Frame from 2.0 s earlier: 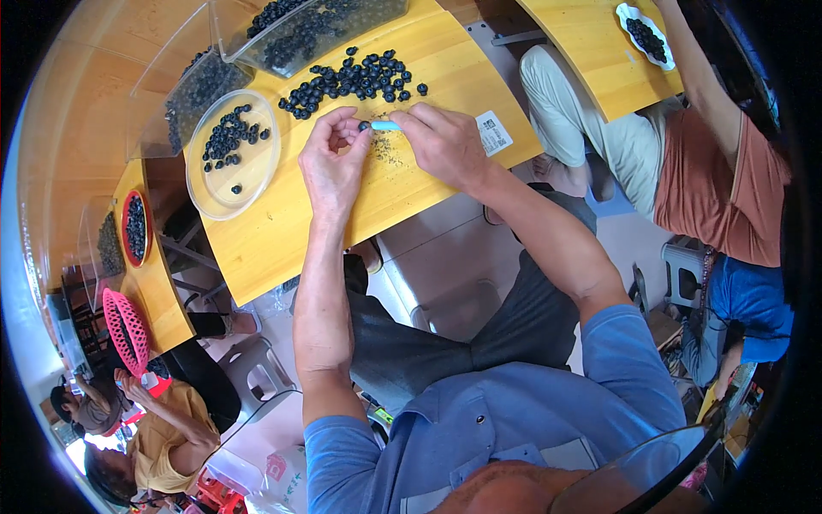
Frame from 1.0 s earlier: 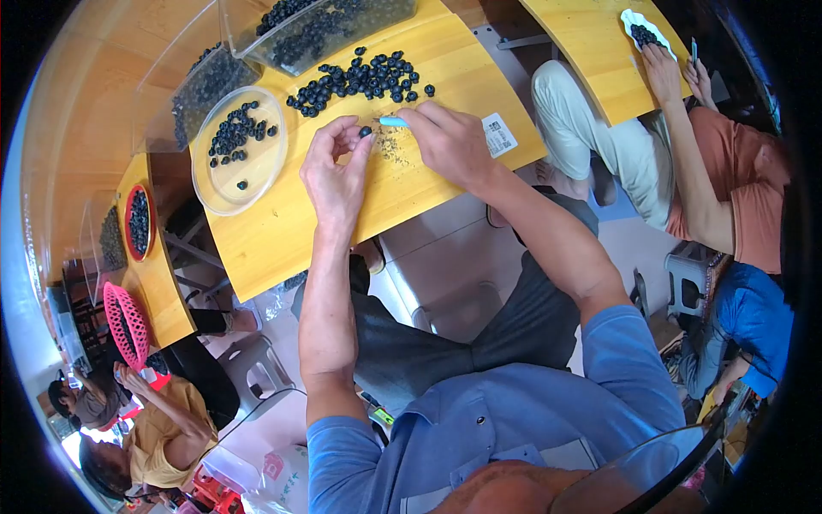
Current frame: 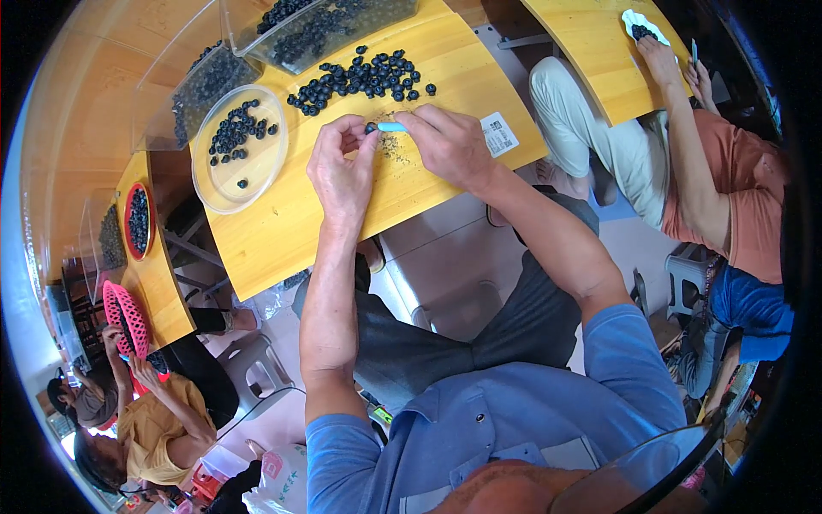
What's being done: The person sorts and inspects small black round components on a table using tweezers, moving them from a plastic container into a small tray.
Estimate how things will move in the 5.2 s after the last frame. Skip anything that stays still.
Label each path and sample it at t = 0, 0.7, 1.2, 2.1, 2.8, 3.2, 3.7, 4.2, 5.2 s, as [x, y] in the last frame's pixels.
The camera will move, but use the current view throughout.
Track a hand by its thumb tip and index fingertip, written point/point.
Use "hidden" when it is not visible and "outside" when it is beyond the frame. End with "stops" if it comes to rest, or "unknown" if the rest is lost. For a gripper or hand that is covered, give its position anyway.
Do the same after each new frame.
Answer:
small black round component: [371, 128] [348, 128] [348, 132] [366, 128] [281, 127] hidden hidden hidden hidden
left hand: [375, 133]/[358, 120] [350, 133]/[344, 123] [358, 135]/[344, 124] [372, 134]/[356, 117] [284, 137]/[274, 129] [313, 120]/[307, 96] [330, 129]/[330, 105] [354, 131]/[346, 119] [353, 125]/[348, 116]

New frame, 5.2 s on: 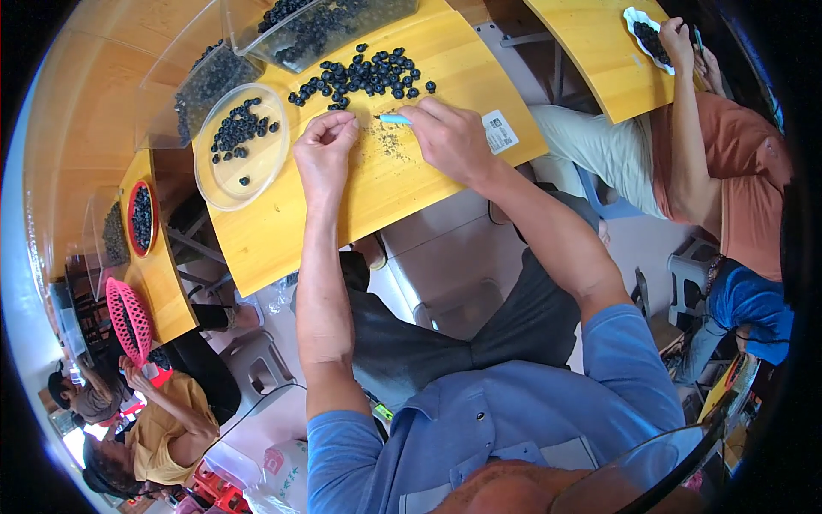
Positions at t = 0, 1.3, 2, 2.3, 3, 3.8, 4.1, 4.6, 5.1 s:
small black round component: hidden [371, 124] [371, 126] [357, 132] [297, 146] [239, 163] stops
small black round component: hidden hidden hidden hidden [340, 116] [343, 115] [349, 122] [348, 129] [364, 124]
left hand: [354, 122]/[349, 114] [375, 129]/[361, 106] [374, 130]/[352, 108] [362, 139]/[341, 116] [278, 138]/[273, 133] [345, 121]/[338, 112] [352, 127]/[345, 115] [353, 132]/[348, 122] [368, 130]/[358, 117]

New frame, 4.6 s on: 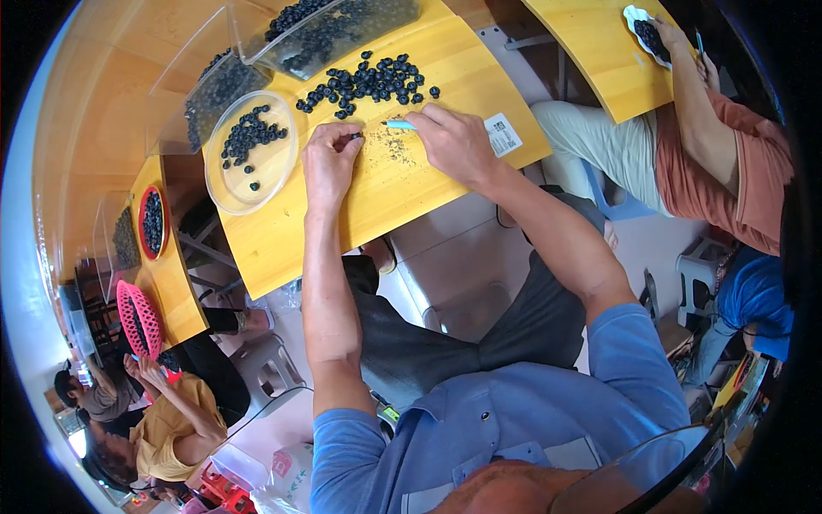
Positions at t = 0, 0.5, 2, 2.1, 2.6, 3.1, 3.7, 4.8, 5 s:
small black round component: [355, 135] [370, 130] [240, 156] hidden hidden hidden hidden hidden hidden
small black round component: hidden [341, 115] [341, 115] [341, 115] [348, 118] [345, 129] [373, 132] stops
left hand: [360, 138]/[355, 128] [375, 136]/[364, 123] [251, 151]/[240, 145] [271, 140]/[261, 130] [351, 121]/[343, 111] [356, 128]/[350, 120] [379, 133]/[368, 128] [382, 140]/[359, 118] [379, 140]/[353, 119]

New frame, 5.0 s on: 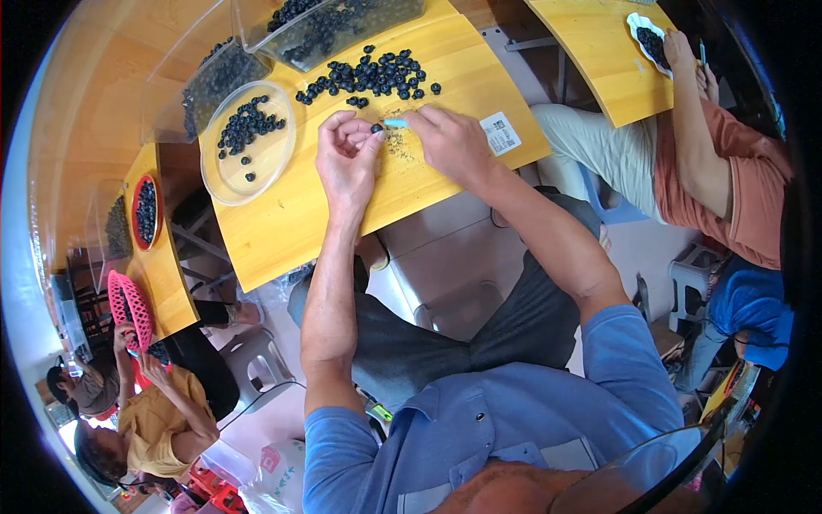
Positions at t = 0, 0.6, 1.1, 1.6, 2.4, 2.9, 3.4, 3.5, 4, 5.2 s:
light blue hand tool: [397, 122] [403, 122] [400, 115] [412, 112] [427, 101] [473, 73] [507, 179] [500, 182] [509, 182] [514, 207]
left hand: [379, 134]/[353, 112] [324, 142]/[306, 130] outside outside [377, 347]/[346, 335] [365, 351]/[335, 341] [362, 115]/[331, 86] [357, 85]/[324, 67] [365, 74]/[330, 60] [389, 65]/[367, 51]
right hand: [422, 131]/[410, 118] [429, 127]/[417, 117] [425, 120]/[412, 113] [435, 118]/[428, 113] [430, 114]/[436, 105] [478, 96]/[485, 93] [501, 193]/[500, 177] [500, 195]/[499, 179] [504, 190]/[503, 172] [511, 213]/[510, 198]

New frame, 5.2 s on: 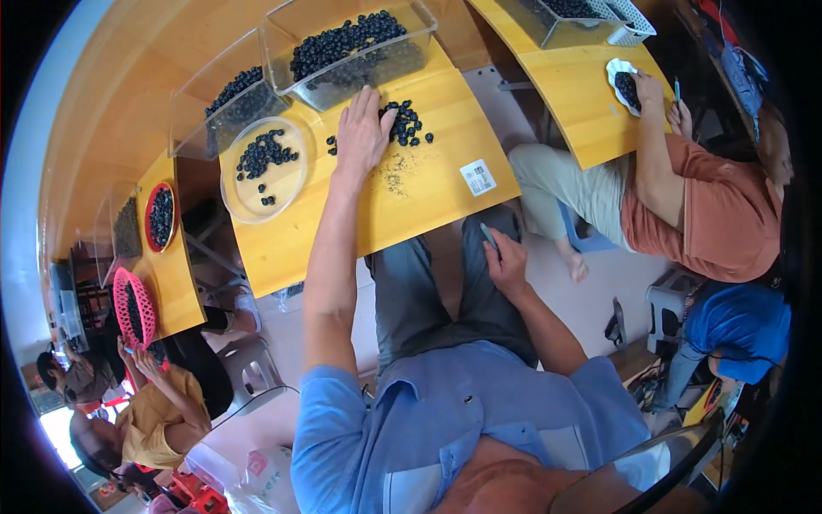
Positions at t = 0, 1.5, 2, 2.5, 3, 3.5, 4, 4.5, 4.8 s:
light blue hand tool: [489, 236] [479, 231] [476, 229] [486, 231] [480, 227] [429, 172] [420, 173] [446, 149] [449, 142]
small black round component: [429, 137] [429, 137] hidden hidden hidden hidden [378, 179] hidden hidden
left hand: [393, 112]/[375, 97] [410, 146]/[409, 137] [433, 137]/[436, 127] [394, 153]/[394, 141] [374, 178]/[373, 170] [386, 181]/[382, 175] [384, 180]/[380, 170] [403, 162]/[398, 155] [408, 154]/[404, 148]
right hand: [487, 242]/[486, 229] [479, 239]/[480, 225] [476, 237]/[479, 223] [484, 237]/[486, 224] [480, 236]/[480, 224] [439, 181]/[435, 171] [433, 182]/[427, 170] [444, 158]/[443, 146] [444, 153]/[448, 140]

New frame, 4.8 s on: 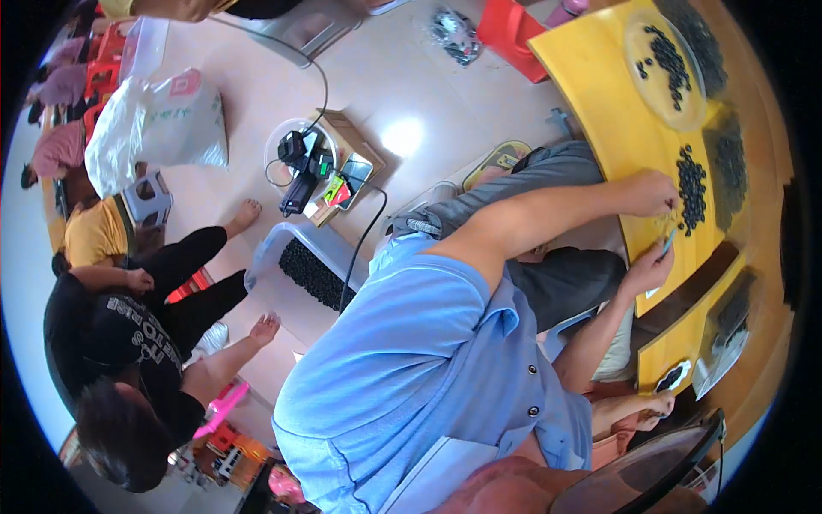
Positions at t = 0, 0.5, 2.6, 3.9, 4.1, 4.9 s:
light blue hand tool: [668, 243] [677, 244] [659, 216] stops
small black round component: hidden hidden [645, 175] [650, 193] stops
left hand: [667, 212]/[671, 207] [680, 218]/[683, 214] [649, 181]/[650, 175] [650, 199]/[662, 187] [649, 198]/[663, 185] [651, 198]/[666, 181]
right hand: [661, 239]/[667, 239] [670, 239]/[676, 239] [652, 224]/[651, 226] [650, 232]/[657, 227] stops

